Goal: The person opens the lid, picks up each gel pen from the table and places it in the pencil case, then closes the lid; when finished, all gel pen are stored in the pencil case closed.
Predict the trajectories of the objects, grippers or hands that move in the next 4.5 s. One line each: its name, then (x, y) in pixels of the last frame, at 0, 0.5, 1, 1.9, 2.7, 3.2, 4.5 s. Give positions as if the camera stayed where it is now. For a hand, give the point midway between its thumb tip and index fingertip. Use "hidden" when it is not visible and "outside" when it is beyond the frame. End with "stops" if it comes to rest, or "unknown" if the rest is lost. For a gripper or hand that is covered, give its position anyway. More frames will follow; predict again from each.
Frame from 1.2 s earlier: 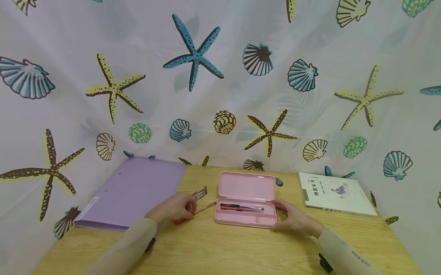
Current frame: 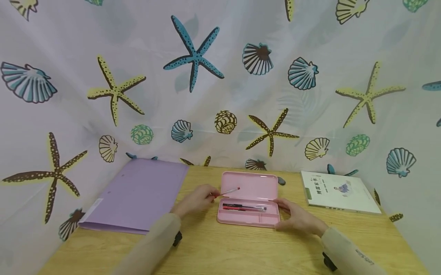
red gel pen: (221, 195) (232, 197) (242, 200) stops
left hand: (207, 191) (217, 191) (223, 193) (226, 195) (222, 188) (203, 186) (185, 201)

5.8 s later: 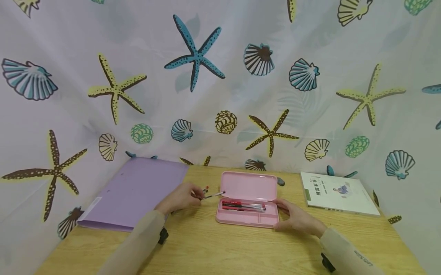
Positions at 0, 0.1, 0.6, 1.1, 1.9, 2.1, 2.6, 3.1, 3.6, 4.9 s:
black gel pen: (205, 198) (207, 195) (216, 190) (222, 191) (238, 201) (241, 201) (244, 203) stops
left hand: (194, 193) (196, 191) (204, 185) (208, 186) (221, 193) (223, 194) (227, 196) (225, 191) (219, 187) (189, 191)

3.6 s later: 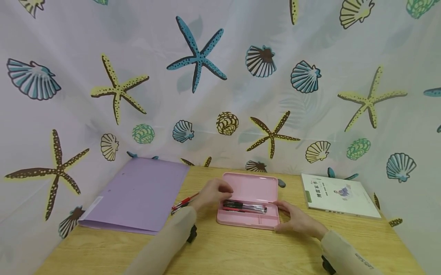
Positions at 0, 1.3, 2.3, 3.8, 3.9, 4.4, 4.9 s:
black gel pen: (190, 202) (190, 202) (192, 207) (216, 192) (218, 192) (232, 197) (244, 203)
left hand: (220, 188) (190, 192) (185, 199) (207, 186) (207, 186) (216, 191) (226, 196)

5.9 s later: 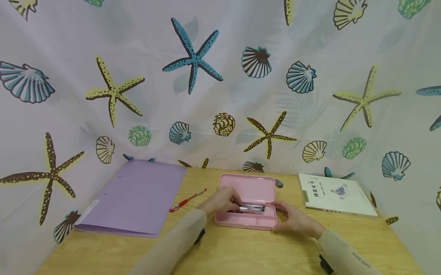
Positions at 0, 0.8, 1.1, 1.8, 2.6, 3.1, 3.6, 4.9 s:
red gel pen: (188, 200) (188, 200) (188, 200) (188, 200) (189, 199) (188, 200) (191, 199) (222, 194)
left hand: (227, 199) (218, 191) (210, 188) (188, 189) (180, 197) (177, 198) (178, 194) (203, 190)

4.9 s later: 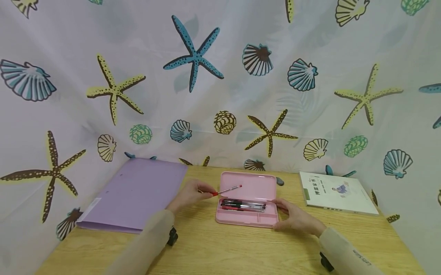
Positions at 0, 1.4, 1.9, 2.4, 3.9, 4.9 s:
red gel pen: (223, 192) (245, 210) (245, 210) (245, 210) (245, 210) hidden
left hand: (204, 188) (225, 200) (224, 194) (220, 184) (215, 169) (231, 200)

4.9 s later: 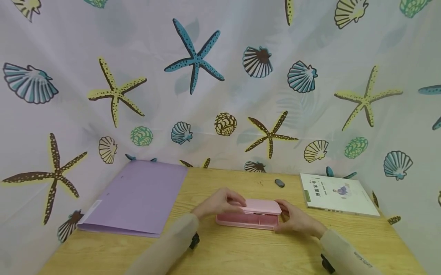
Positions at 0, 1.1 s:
left hand: (232, 201) (235, 211)

